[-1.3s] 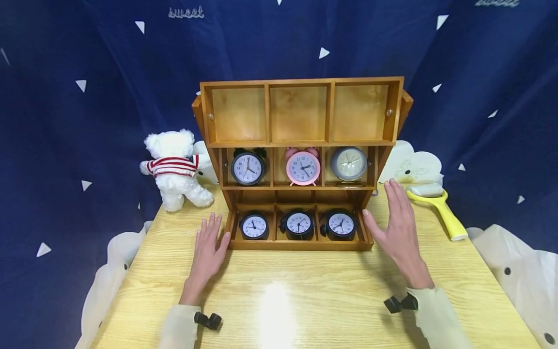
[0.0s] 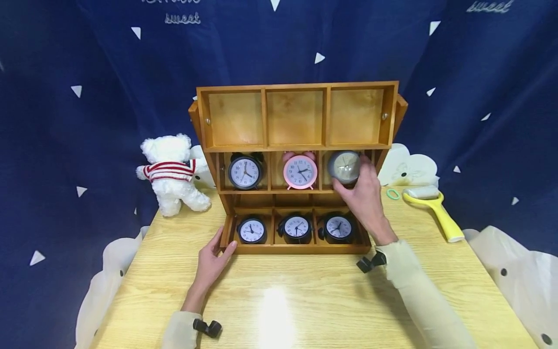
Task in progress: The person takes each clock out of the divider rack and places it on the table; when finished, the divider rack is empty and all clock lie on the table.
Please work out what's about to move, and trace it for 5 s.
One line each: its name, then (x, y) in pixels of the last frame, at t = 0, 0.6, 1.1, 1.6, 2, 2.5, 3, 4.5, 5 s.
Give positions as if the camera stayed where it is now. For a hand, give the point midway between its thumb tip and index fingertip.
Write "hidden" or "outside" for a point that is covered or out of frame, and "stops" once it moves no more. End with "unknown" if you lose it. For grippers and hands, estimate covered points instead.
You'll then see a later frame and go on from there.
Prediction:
gray round alarm clock: (345, 167) (343, 167) (342, 167) (342, 167) (351, 169) (362, 175) (372, 188) (407, 213) (408, 213)
right hand: (349, 168) (346, 167) (343, 167) (344, 168) (352, 169) (365, 174) (375, 188) (409, 213) (411, 213)

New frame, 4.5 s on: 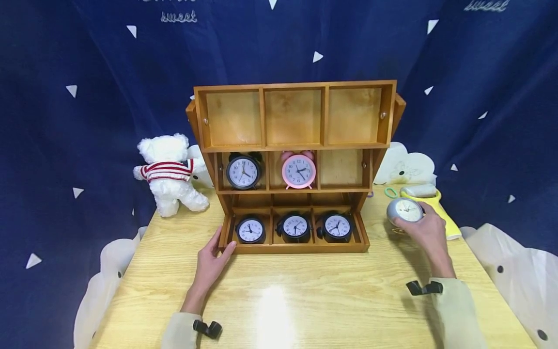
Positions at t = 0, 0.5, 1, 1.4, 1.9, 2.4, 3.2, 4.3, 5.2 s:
right hand: (407, 212) (409, 211) (409, 212) (407, 215) (412, 206) (414, 202) (399, 198) (336, 189) (302, 174)

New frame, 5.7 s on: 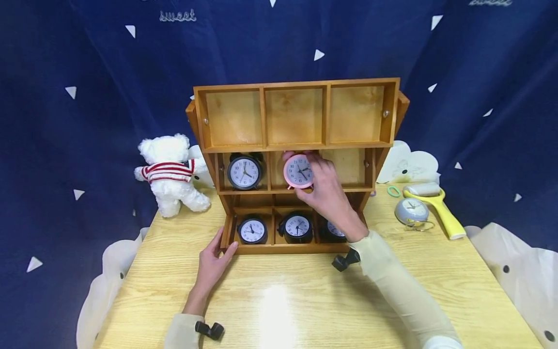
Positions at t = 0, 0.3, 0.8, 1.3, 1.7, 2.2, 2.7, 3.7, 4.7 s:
pink twin-bell alarm clock: (299, 172) (299, 171) (291, 171) (291, 171) (291, 171) (291, 171) (299, 175) (371, 202) (395, 208)
right hand: (302, 173) (301, 172) (293, 172) (291, 171) (291, 171) (291, 172) (300, 177) (374, 205) (398, 212)

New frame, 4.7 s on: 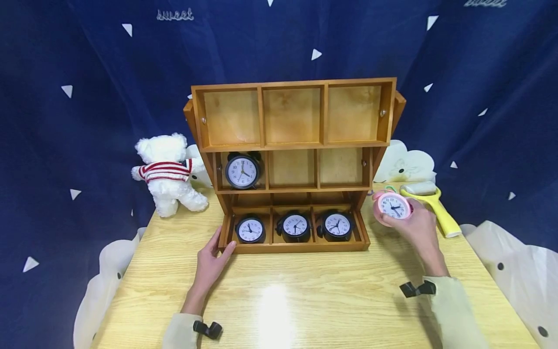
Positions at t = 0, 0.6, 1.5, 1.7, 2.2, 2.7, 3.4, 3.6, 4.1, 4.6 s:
pink twin-bell alarm clock: (392, 207) (380, 207) stops
right hand: (395, 211) (381, 213) (377, 213) (378, 213) (388, 207) (374, 213) (350, 222) (347, 222) (342, 223) (341, 225)

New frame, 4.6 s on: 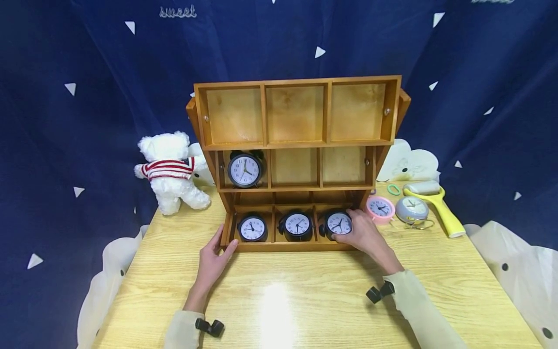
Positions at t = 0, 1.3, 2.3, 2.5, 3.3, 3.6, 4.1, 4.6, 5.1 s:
black twin-bell alarm clock: (339, 224) (342, 219) (355, 222) (362, 225) (406, 239) (422, 243) (439, 250) (447, 255) (447, 255)
right hand: (344, 224) (343, 222) (359, 221) (365, 225) (409, 240) (425, 244) (444, 251) (450, 257) (451, 257)

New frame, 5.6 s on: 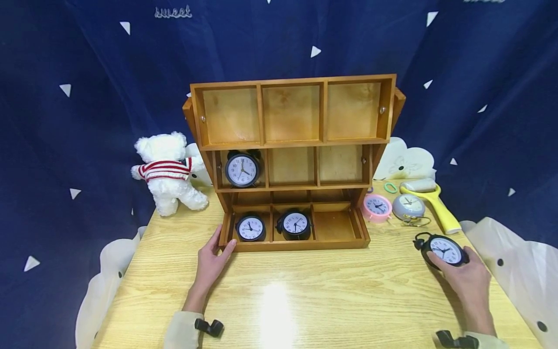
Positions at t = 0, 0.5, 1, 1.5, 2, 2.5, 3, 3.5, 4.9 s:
black twin-bell alarm clock: (295, 224) (295, 224) (295, 224) (295, 224) (295, 224) (295, 224) (295, 223) (294, 223) (329, 220)
right hand: (451, 251) (456, 240) (410, 226) (351, 224) (319, 222) (302, 222) (298, 226) (298, 224) (334, 222)

